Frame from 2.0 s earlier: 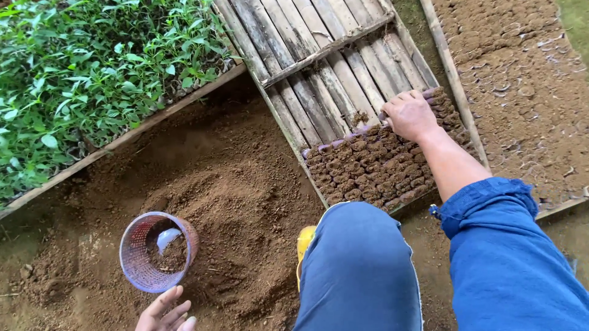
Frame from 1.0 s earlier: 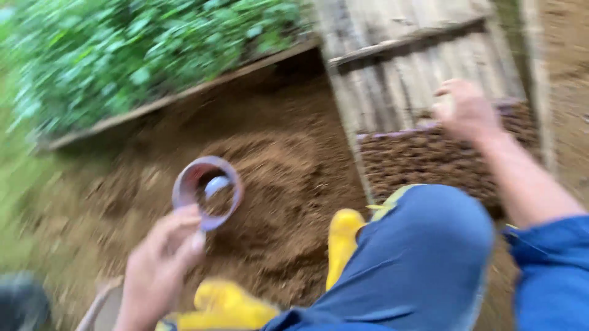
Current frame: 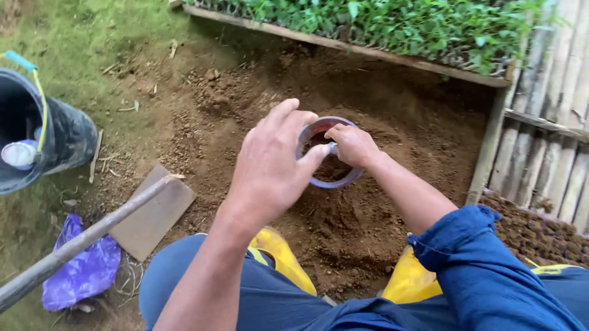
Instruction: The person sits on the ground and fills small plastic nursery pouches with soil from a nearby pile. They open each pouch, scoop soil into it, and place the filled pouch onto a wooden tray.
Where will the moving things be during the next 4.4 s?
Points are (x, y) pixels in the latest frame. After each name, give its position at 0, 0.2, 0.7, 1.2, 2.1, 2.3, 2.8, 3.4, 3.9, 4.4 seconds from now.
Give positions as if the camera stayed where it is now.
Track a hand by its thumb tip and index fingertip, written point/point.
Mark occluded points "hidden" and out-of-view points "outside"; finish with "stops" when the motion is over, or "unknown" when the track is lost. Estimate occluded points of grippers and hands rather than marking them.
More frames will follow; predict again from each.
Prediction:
small translucent purple nursery pouch: hidden hidden hidden (335, 147) (348, 156) (349, 157) (341, 160) (350, 153) (374, 145) (400, 176)
stack of flat purple plastic pouches: (331, 148) (329, 147) (324, 145) (338, 152) (355, 162) (356, 165) (344, 165) (327, 159) (377, 163) (377, 163)
left hand: (323, 149)/(312, 117) (318, 151)/(309, 117) (316, 152)/(309, 121) (324, 145)/(318, 123) (336, 162)/(339, 155) (334, 161)/(336, 157) (340, 145)/(331, 160) (317, 154)/(318, 157) (368, 152)/(368, 149) (399, 182)/(398, 178)
right hand: (339, 147)/(326, 137) (327, 149)/(325, 142) (326, 141)/(331, 145) (339, 140)/(336, 141) (349, 155)/(343, 160) (354, 152)/(346, 156) (346, 155)/(341, 158) (363, 148)/(357, 151) (382, 143)/(371, 146) (455, 176)/(438, 151)

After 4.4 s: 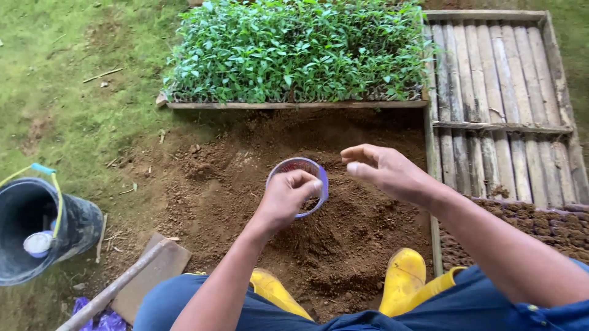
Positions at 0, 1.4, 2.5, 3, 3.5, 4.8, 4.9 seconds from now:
small translucent purple nursery pouch: (322, 181) (325, 186) (330, 172) (330, 178) (329, 176) (325, 173) (309, 168)
left hand: (322, 185)/(323, 184) (319, 173)/(326, 196) (318, 169)/(320, 175) (325, 175)/(327, 179) (319, 172)/(322, 183) (318, 171)/(319, 164) (314, 171)/(309, 163)
right hand: (349, 169)/(341, 156) (324, 195)/(327, 183) (339, 169)/(335, 179) (335, 175)/(335, 184) (337, 172)/(336, 183) (341, 170)/(336, 165) (338, 186)/(341, 179)

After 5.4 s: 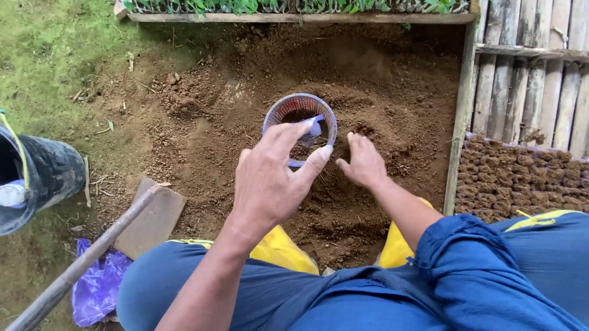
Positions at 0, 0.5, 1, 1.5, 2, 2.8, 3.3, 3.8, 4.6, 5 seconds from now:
small translucent purple nursery pouch: (313, 127) (321, 130) (351, 140) (380, 171) (386, 170) (390, 168) (375, 163) (382, 151) (359, 157) (360, 149)
left hand: (329, 149)/(312, 124) (338, 157)/(320, 125) (359, 176)/(354, 144) (380, 202)/(379, 181) (383, 206)/(386, 182) (383, 204)/(385, 185) (368, 186)/(379, 168) (363, 179)/(361, 137) (374, 168)/(379, 145) (370, 164)/(372, 137)
right hand: (339, 161)/(350, 134) (338, 201)/(340, 187) (392, 130)/(381, 146) (450, 102)/(433, 135) (426, 117)/(410, 156) (416, 149)/(389, 139) (374, 170)/(367, 148) (380, 160)/(376, 148) (401, 164)/(363, 156) (346, 199)/(349, 179)

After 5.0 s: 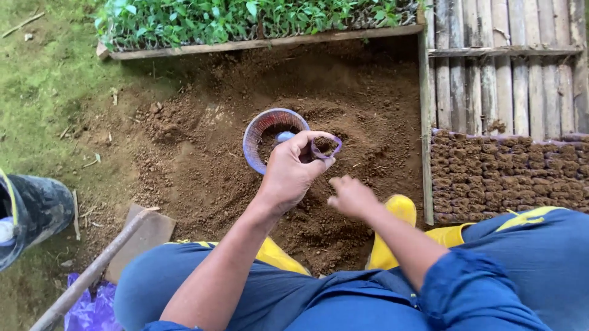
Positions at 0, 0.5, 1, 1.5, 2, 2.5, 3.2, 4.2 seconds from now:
small translucent purple nursery pouch: (325, 146) (313, 152) (334, 157) (345, 171) (345, 168) (335, 152) (331, 149) (336, 147)
left hand: (335, 159)/(334, 134) (324, 165)/(324, 140) (340, 173)/(344, 148) (350, 186)/(353, 170) (355, 181)/(355, 160) (348, 168)/(346, 140) (343, 164)/(344, 138) (342, 166)/(343, 138)
right hand: (329, 201)/(331, 182) (330, 183)/(336, 195) (401, 81)/(397, 125) (360, 104)/(366, 153) (375, 105)/(368, 154) (373, 147)/(329, 139) (346, 156)/(336, 152) (350, 133)/(352, 136)

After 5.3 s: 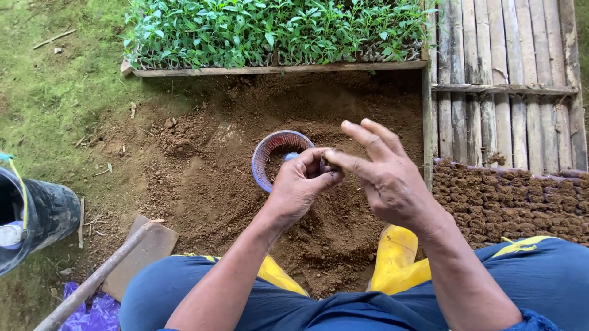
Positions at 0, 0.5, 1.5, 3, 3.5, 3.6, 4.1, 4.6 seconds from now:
small translucent purple nursery pouch: (330, 164) (332, 165) (320, 167) (333, 170) (340, 168) (340, 171) (342, 176) (345, 180)
left hand: (344, 173)/(338, 151) (344, 182)/(339, 146) (332, 181)/(326, 149) (344, 184)/(343, 153) (345, 186)/(340, 148) (345, 188)/(341, 150) (344, 190)/(345, 152) (343, 196)/(343, 157)
right hand: (364, 170)/(328, 154) (366, 159)/(350, 136) (335, 192)/(335, 205) (357, 172)/(324, 163) (348, 184)/(339, 152) (349, 184)/(341, 160) (346, 191)/(339, 164) (347, 192)/(343, 171)

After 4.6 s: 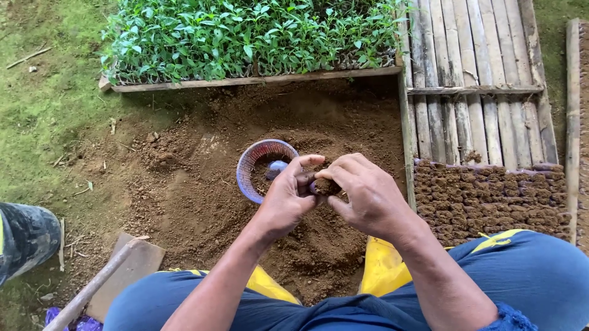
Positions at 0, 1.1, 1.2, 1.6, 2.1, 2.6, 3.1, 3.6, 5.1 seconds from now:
small translucent purple nursery pouch: (325, 186) (329, 186) (329, 186) (331, 187) (333, 188) (332, 191) (334, 193) (515, 149) (510, 172)
left hand: (324, 201)/(323, 163) (337, 197)/(336, 175) (335, 199)/(335, 174) (336, 198)/(336, 173) (339, 201)/(341, 173) (339, 205)/(338, 180) (340, 209)/(341, 181) (327, 206)/(321, 177) (284, 217)/(286, 197)
right hand: (327, 197)/(322, 177) (328, 197)/(324, 173) (330, 197)/(328, 178) (330, 198)/(330, 180) (334, 197)/(332, 179) (335, 201)/(336, 184) (336, 203)/(339, 186) (503, 155)/(509, 142) (507, 170)/(504, 166)

